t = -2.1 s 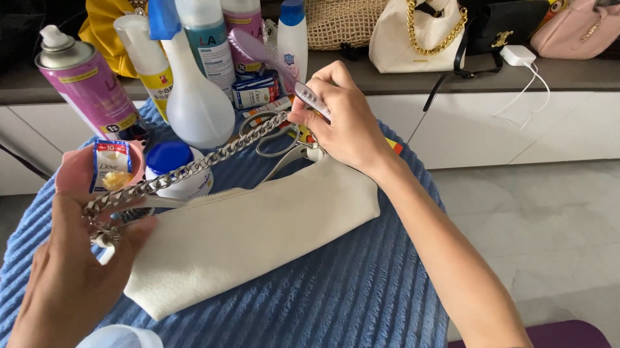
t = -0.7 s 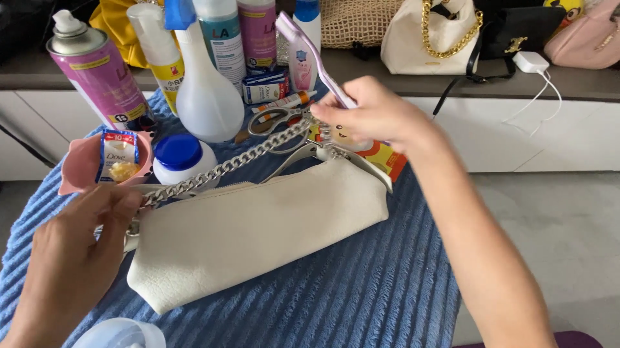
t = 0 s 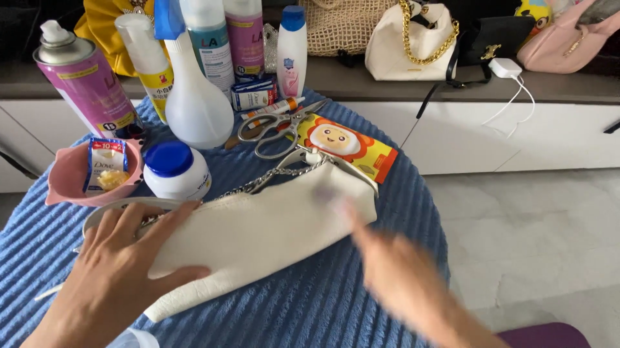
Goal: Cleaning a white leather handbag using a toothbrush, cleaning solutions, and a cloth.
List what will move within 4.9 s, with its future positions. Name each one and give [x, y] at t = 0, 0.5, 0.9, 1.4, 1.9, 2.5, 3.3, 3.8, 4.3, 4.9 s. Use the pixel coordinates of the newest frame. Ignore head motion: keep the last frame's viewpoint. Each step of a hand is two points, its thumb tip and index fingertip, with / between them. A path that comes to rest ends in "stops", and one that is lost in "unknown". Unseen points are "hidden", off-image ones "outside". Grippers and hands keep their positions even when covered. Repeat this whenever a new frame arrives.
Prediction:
white leather handbag with chain strap: [250, 230] [248, 229] [249, 231] [250, 227] [247, 228] [251, 234] [248, 237] [260, 209] [254, 223] [233, 232]
purple and white toothbrush: [349, 215] [324, 232] [323, 222] [310, 216] [355, 206] [310, 215] [319, 155] [347, 154] [246, 285] [307, 214]
left hand: [203, 270]/[196, 199] [203, 276]/[194, 204] [205, 276]/[190, 198] [205, 274]/[189, 198] [200, 276]/[184, 203] [201, 279]/[183, 199] [154, 269]/[143, 217] [136, 281]/[157, 228] [207, 307]/[185, 247] [184, 312]/[178, 255]
right hand: [373, 252]/[348, 196] [369, 283]/[327, 212] [349, 274]/[321, 205] [337, 265]/[318, 202] [365, 248]/[349, 180] [345, 259]/[312, 198] [310, 193]/[311, 161] [344, 168]/[340, 160] [291, 338]/[264, 276] [338, 252]/[318, 198]

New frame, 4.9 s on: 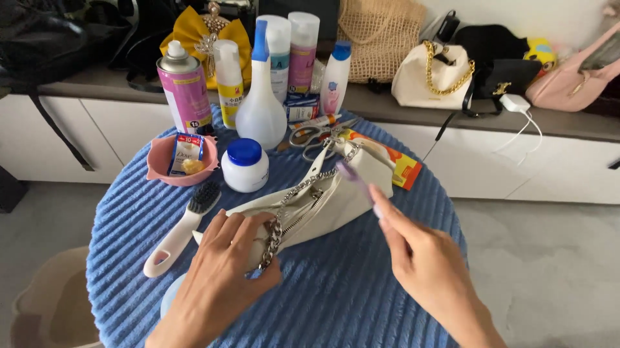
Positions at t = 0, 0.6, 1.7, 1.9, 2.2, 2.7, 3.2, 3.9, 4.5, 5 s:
white leather handbag with chain strap: [315, 201] [317, 225] [314, 227] [317, 228] [320, 230] [326, 187] [308, 193] [308, 197] [304, 202] [301, 203]
purple and white toothbrush: [368, 193] [360, 159] [435, 126] [422, 156] [455, 194] [374, 236] [347, 218] [377, 179] [381, 194] [367, 214]
left hand: [275, 259]/[275, 214] [320, 282]/[340, 263] [331, 291]/[333, 290] [329, 295]/[334, 304] [336, 293]/[339, 309] [306, 249]/[282, 212] [285, 246]/[271, 209] [296, 261]/[304, 229] [290, 276]/[308, 246] [297, 277]/[300, 252]
right hand: [392, 224]/[378, 182] [373, 174]/[352, 157] [399, 169]/[394, 144] [410, 192]/[411, 152] [456, 207]/[438, 185] [400, 271]/[384, 226] [376, 257]/[343, 206] [399, 218]/[370, 180] [412, 224]/[376, 192] [397, 261]/[365, 216]

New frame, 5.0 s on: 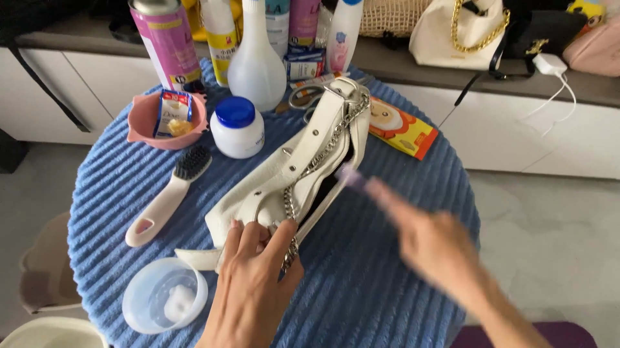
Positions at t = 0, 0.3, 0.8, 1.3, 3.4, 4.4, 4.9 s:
purple and white toothbrush: [370, 189] [369, 184] [322, 266] [368, 180] [401, 143] [401, 158] [408, 167]
left hand: [288, 256]/[292, 230] [287, 264]/[284, 253] [275, 250]/[278, 235] [266, 246]/[273, 233] [287, 285]/[299, 279] unknown
right hand: [400, 242]/[367, 192] [393, 233]/[362, 183] [367, 288]/[329, 243] [395, 216]/[366, 179] [427, 151]/[392, 127] [425, 164]/[392, 147] [434, 177]/[400, 158]

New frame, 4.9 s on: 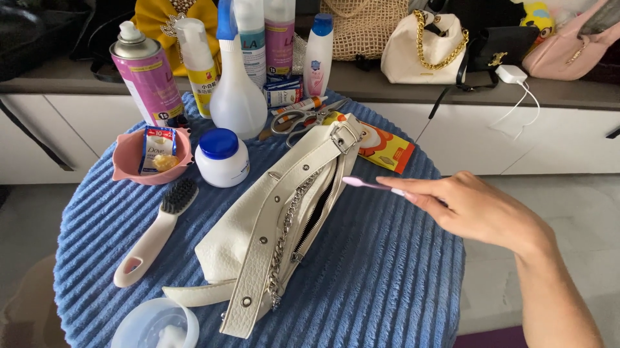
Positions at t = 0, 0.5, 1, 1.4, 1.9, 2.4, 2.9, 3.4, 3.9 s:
purple and white toothbrush: [387, 189] [375, 172] [331, 256] [329, 261] [354, 208] [406, 176] [367, 206] [371, 191] [340, 232]
right hand: [412, 197]/[379, 180] [391, 185]/[368, 170] [369, 262]/[330, 245] [385, 264]/[336, 236] [387, 220]/[357, 203] [418, 186]/[407, 179] [397, 227]/[362, 200] [400, 224]/[371, 189] [386, 248]/[350, 205]

